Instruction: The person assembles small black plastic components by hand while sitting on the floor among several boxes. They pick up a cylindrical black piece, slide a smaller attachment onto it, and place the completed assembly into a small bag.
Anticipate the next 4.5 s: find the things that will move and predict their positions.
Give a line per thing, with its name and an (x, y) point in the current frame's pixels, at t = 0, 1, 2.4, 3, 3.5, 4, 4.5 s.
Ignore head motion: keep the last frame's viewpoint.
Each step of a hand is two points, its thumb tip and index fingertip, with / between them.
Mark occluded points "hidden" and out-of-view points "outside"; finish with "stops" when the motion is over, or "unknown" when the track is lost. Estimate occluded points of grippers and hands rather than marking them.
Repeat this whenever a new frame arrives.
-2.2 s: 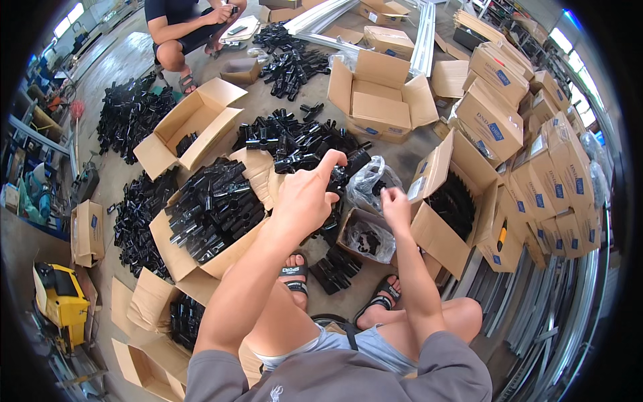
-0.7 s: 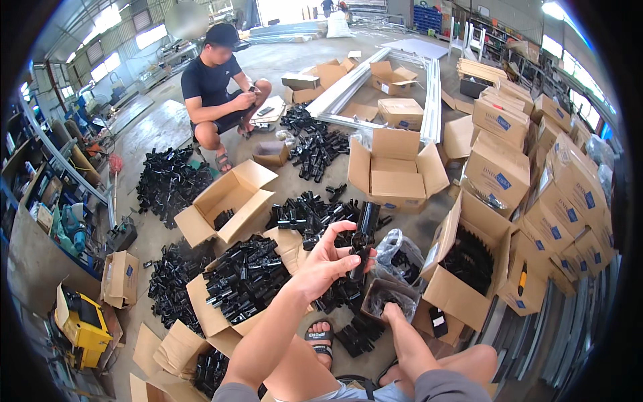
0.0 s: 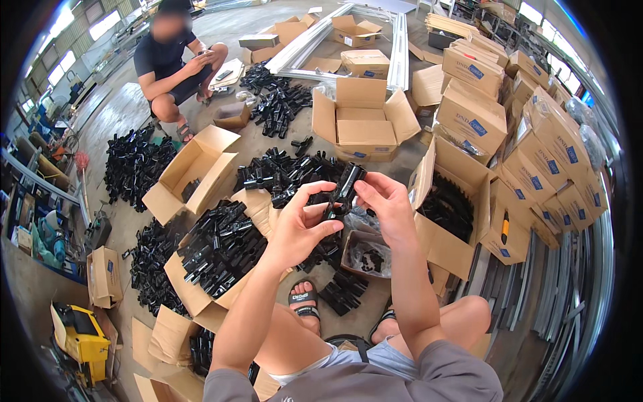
left hand: (340, 226)/(332, 186) (349, 232)/(342, 195) (338, 216)/(328, 185) (339, 218)/(329, 185) (344, 220)/(334, 186) (347, 222)/(338, 187) (350, 223)/(342, 189)
right hand: (358, 185)/(354, 178) (376, 189)/(370, 183) (362, 190)/(363, 178) (353, 191)/(356, 184) (363, 187)/(360, 193) stops

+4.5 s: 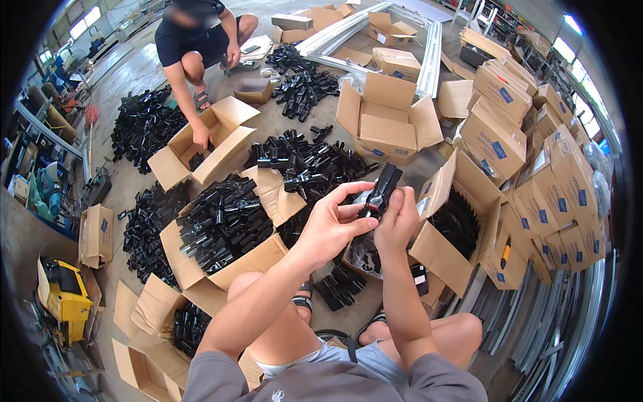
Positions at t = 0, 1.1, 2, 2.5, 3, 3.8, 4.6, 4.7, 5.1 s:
black tubular pipe joint: (380, 197) (244, 168) hidden hidden hidden hidden hidden hidden hidden
left hand: (376, 222)/(373, 185) (249, 198)/(228, 161) (175, 314)/(165, 305) (191, 301)/(189, 294) (209, 284)/(205, 273) (221, 278)/(215, 265) (331, 290)/(321, 286) (328, 286)/(326, 288) (321, 282)/(329, 284)
right hand: (396, 189)/(390, 195) (399, 226)/(392, 240) (359, 252)/(355, 260) (336, 299)/(346, 292) (337, 300)/(344, 294) (332, 296)/(341, 290) (336, 295)/(337, 295) (336, 297)/(336, 298) (339, 301)/(347, 299)

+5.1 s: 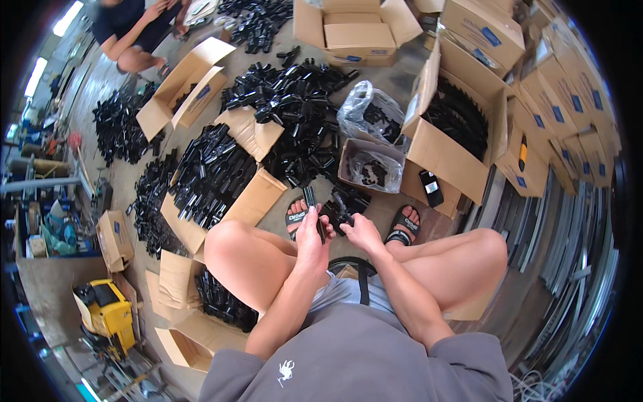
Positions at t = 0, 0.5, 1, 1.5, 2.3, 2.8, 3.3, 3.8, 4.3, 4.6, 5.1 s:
black tubular pipe joint: (314, 213) (323, 224) (328, 149) (355, 146) (358, 148) (362, 142) (367, 141) (363, 143) (320, 116) (308, 116) (318, 126)
black pipe joint half shell: (343, 210) (328, 207) (349, 126) hidden hidden hidden hidden hidden hidden hidden hidden
left hand: (311, 208)/(321, 208) (322, 217)/(336, 218) (334, 181)/(320, 158) (352, 168)/(346, 150) (354, 182)/(349, 161) (357, 178)/(356, 156) (364, 179)/(362, 160) (362, 178)/(358, 164) (328, 137)/(330, 130) (305, 141)/(295, 129) (309, 146)/(301, 137)
right hand: (343, 225)/(352, 221) (329, 199)/(321, 201) (334, 125)/(344, 121) (377, 130)/(374, 121) (365, 135)/(367, 124) (369, 132)/(373, 116) (372, 133)/(375, 118) (367, 132)/(370, 118) (390, 110)/(387, 112) (384, 119)/(386, 118) (376, 125)/(375, 123)

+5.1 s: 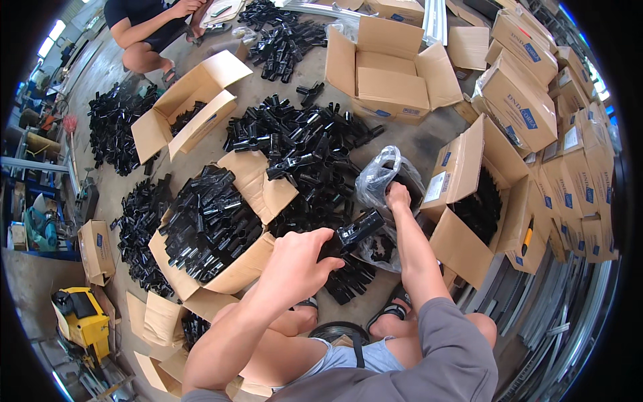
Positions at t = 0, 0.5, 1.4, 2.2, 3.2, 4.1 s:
black tubular pipe joint: (350, 235) (339, 224) (342, 242) (340, 241) (342, 241) (356, 224)
left hand: (337, 259)/(329, 245) (317, 243)/(311, 237) (325, 256)/(321, 248) (319, 251)/(321, 245) (324, 254)/(321, 249) (341, 254)/(338, 215)
right hand: (389, 191)/(388, 187) (383, 198)/(382, 191) (355, 241)/(356, 237) (359, 243)/(358, 241) (358, 244)/(359, 241) (396, 213)/(399, 185)

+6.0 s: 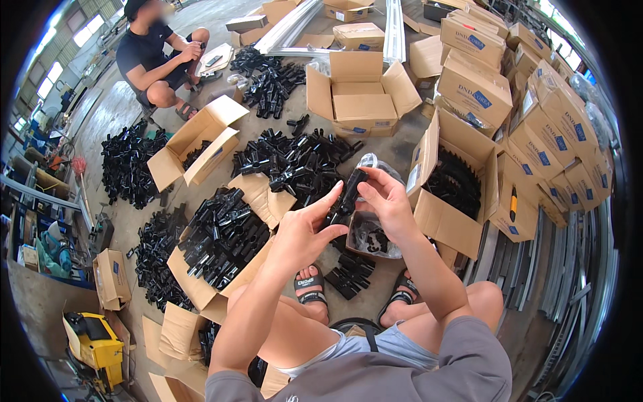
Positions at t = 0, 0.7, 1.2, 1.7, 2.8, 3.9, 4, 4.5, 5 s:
black tubular pipe joint: (345, 202) (346, 203) (322, 179) (324, 172) (330, 176) (339, 177) (340, 178) (345, 180) (348, 181)
left hand: (344, 230)/(339, 183) (342, 231)/(338, 189) (332, 207)/(315, 170) (332, 199)/(316, 163) (334, 211)/(317, 164) (344, 211)/(329, 166) (346, 210)/(329, 165) (350, 213)/(334, 168) (350, 215)/(337, 171)
right hand: (362, 184)/(357, 171) (365, 177)/(354, 175) (378, 238)/(378, 236) (378, 238)/(379, 235) (345, 173)/(347, 161) (353, 174)/(355, 166) (353, 175)/(355, 169) (359, 175)/(361, 170) (362, 175)/(362, 176)

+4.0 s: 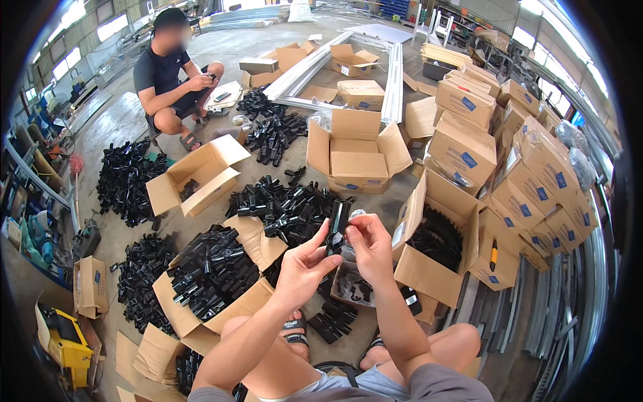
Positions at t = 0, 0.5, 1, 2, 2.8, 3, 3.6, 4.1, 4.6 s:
black tubular pipe joint: (337, 231) (341, 233) (343, 234) (342, 235) (343, 235) (344, 235) (348, 240) stops
left hand: (339, 259)/(328, 219) (342, 261)/(332, 222) (343, 263)/(334, 225) (340, 263)/(334, 226) (342, 264)/(335, 228) (342, 265)/(335, 228) (344, 268)/(339, 232) stops
right hand: (348, 229)/(350, 224) (353, 230)/(354, 225) (356, 230)/(355, 231) (352, 233)/(356, 229) (354, 233)/(358, 230) (355, 233)/(357, 231) (359, 233)/(358, 246) stops

